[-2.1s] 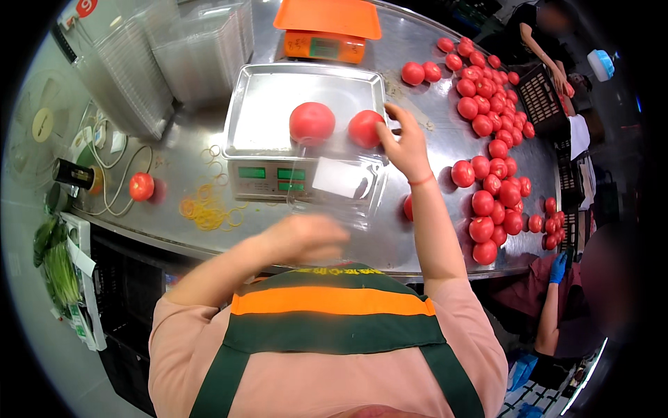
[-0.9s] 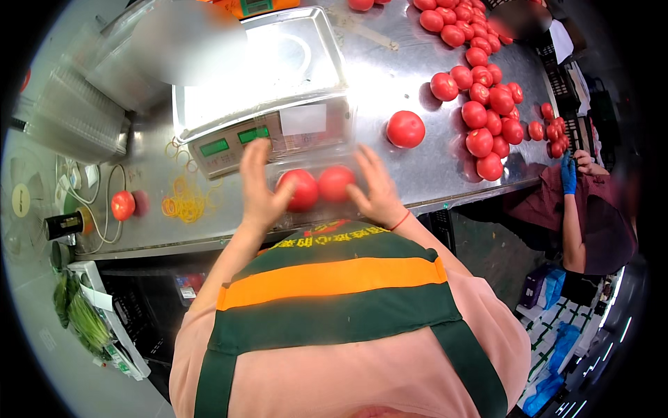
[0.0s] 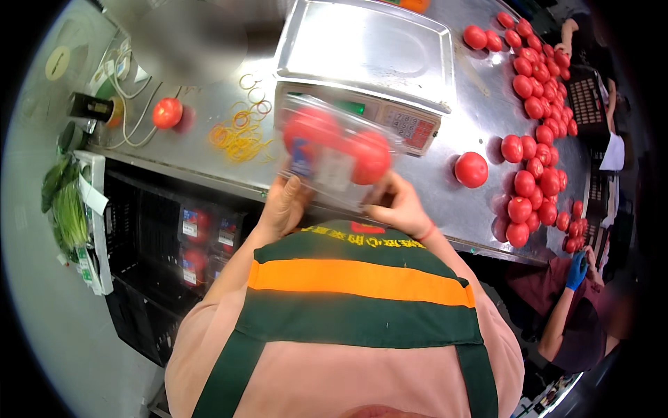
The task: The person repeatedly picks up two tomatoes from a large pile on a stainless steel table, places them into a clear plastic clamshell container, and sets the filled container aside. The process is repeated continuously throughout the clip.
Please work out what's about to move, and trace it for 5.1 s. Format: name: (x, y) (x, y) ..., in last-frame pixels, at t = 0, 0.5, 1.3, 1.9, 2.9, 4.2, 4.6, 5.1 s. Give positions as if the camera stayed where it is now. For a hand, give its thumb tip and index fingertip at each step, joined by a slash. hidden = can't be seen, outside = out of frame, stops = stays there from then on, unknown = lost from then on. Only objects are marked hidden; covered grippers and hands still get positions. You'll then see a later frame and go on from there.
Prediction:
red tomato: (311, 133) (219, 161) (195, 184) hidden hidden hidden hidden hidden
red tomato: (367, 157) (246, 207) (222, 222) hidden hidden hidden hidden hidden
clear plastic clamshell container: (336, 152) (232, 184) (205, 206) (160, 211) hidden hidden (160, 219) (160, 219)
red tomato: (519, 209) (519, 209) (519, 209) (519, 209) (466, 177) (366, 50) (370, 52) (370, 54)
red tomato: hidden hidden hidden hidden hidden (533, 166) (487, 96) (436, 71)
left hand: (293, 181)/(300, 153) (197, 186)/(229, 160) (191, 215)/(208, 188) (178, 210)/(165, 210) (481, 197)/(476, 161) (360, 66)/(370, 42) (380, 73)/(390, 52) outside
right hand: (367, 212)/(367, 185) (278, 163)/(279, 157) (308, 192)/(289, 179) (341, 202)/(333, 190) (464, 192)/(510, 163) (512, 161)/(526, 159) (474, 99)/(497, 83) (454, 136)/(460, 123)

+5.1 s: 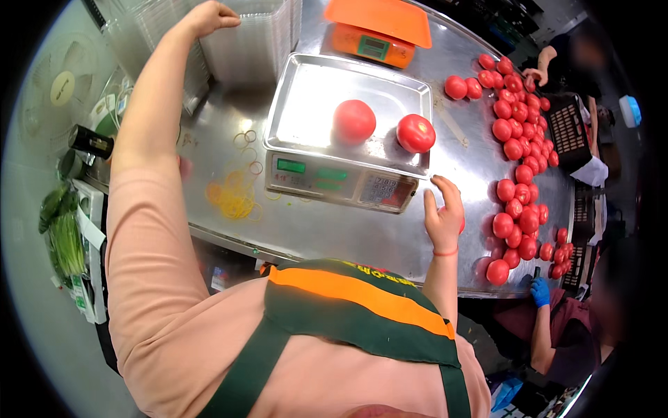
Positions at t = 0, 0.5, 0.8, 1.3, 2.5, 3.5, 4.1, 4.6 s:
red tomato: (354, 121) (354, 121) (354, 121) (356, 114) (325, 229) (286, 195) (186, 223) (257, 197)
red tomato: (415, 133) (415, 133) (415, 133) (417, 127) (350, 239) (328, 217) (213, 260) (256, 246)
clear plastic clamshell container: hidden hidden (359, 184) (340, 217) (340, 217) (306, 214) (198, 239) (259, 227)
left hand: (235, 23)/(232, 20) outside (335, 251)/(344, 247) (367, 128)/(359, 93) (326, 247)/(339, 218) (266, 233)/(263, 209) (169, 237)/(201, 209) (227, 204)/(270, 191)
right hand: (430, 193)/(435, 180) (441, 221)/(441, 214) (446, 174)/(447, 164) (410, 133)/(429, 113) (349, 256)/(355, 220) (340, 260)/(341, 243) (263, 215)/(267, 211) (318, 217)/(320, 214)

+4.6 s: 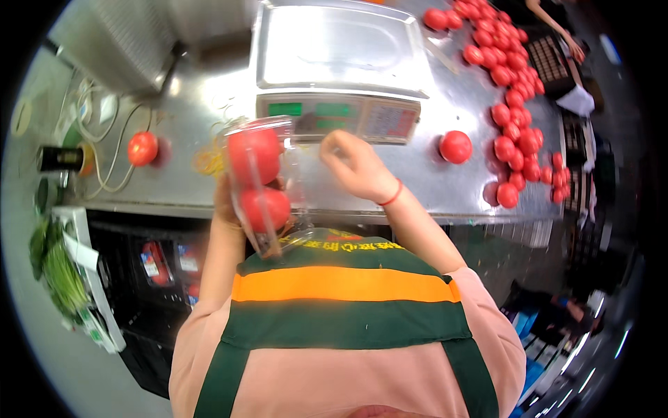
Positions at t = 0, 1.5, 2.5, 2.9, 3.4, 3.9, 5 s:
clear plastic clamshell container: (263, 186) (410, 194) (420, 252) (478, 257) hidden hidden hidden
red tomato: hidden hidden hidden (531, 193) (495, 169) (480, 177) (480, 177)
red tomato: hidden hidden hidden (503, 151) (503, 151) (504, 125) (479, 148)
left hand: (222, 167)/(267, 144) (427, 180)/(421, 182) (423, 222)/(448, 210) (433, 232)/(453, 220) (403, 196)/(422, 172) (407, 162)/(423, 137) (414, 46)/(413, 50)
right hand: (327, 161)/(328, 157) (468, 320)/(471, 285) (421, 263)/(419, 268) (522, 184)/(536, 182) (482, 162)/(491, 157) (492, 130)/(505, 121) (462, 80)/(462, 63)

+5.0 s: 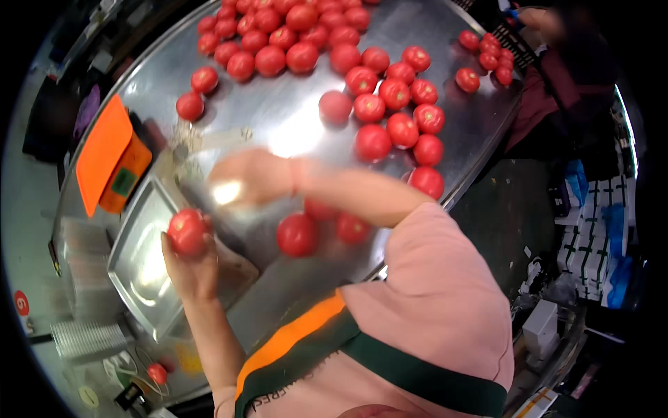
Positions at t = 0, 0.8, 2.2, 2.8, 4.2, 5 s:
red tomato: (189, 232) (161, 251) (161, 251) (161, 251) hidden hidden
red tomato: hidden (252, 245) (156, 260) (156, 260) (156, 260) (240, 361)
red tomato: hidden hidden (212, 210) (212, 210) (246, 322) hidden
clear plastic clamshell container: hidden hidden hidden (78, 307) (221, 331) (221, 331)
left hand: (160, 238)/(176, 211) (260, 252)/(247, 223) (80, 280)/(79, 275) (95, 315)/(90, 307) (250, 334)/(234, 322) (239, 319)/(227, 307)
right hand: (232, 173)/(220, 148) (283, 198)/(275, 188) (284, 239)/(275, 229) (278, 247)/(271, 240) (243, 329)/(220, 327) (249, 359)/(224, 355)

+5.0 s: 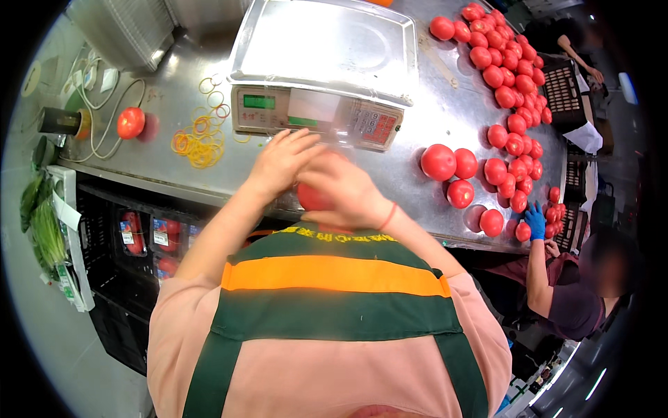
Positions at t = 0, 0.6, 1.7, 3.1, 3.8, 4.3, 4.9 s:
clear plastic clamshell container: (318, 157) (311, 176) (197, 186) (239, 192) (150, 278) (139, 228) hidden
left hand: (312, 164)/(321, 143) (270, 159)/(265, 135) (168, 198)/(192, 178) (210, 182)/(234, 164) (145, 269)/(134, 262) (130, 214)/(125, 220) (98, 143)/(93, 136)
right hand: (316, 202)/(310, 172) (369, 191)/(351, 186) (239, 147)/(244, 146) (171, 99)/(169, 113) (247, 206)/(236, 198) (272, 210)/(273, 201) (488, 165)/(494, 164)

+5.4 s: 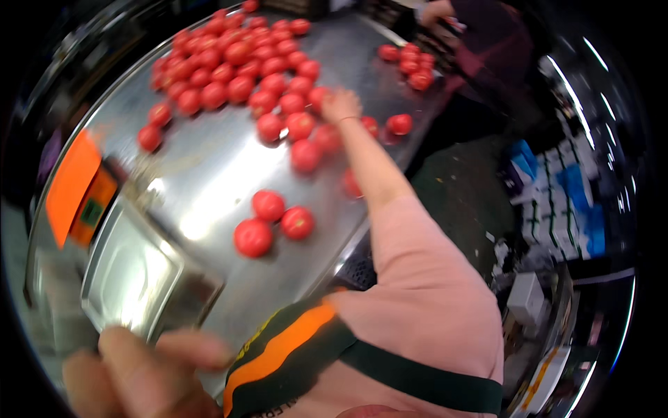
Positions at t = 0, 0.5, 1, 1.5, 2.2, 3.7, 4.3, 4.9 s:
red tomato: hidden (305, 99) (247, 210) (223, 190) (220, 187) (220, 187) hidden hidden
red tomato: hidden hidden hidden hidden (228, 118) (190, 181) (218, 189) (218, 189)
red tomato: hidden hidden hidden (359, 131) (359, 131) (359, 131) (346, 107) (373, 95)
right hand: (324, 101)/(335, 95) (296, 109)/(305, 92) (253, 182)/(245, 197) (277, 100)/(279, 92) (223, 122)/(224, 109) (285, 99)/(285, 83) (338, 107)/(348, 95) (370, 93)/(375, 83)

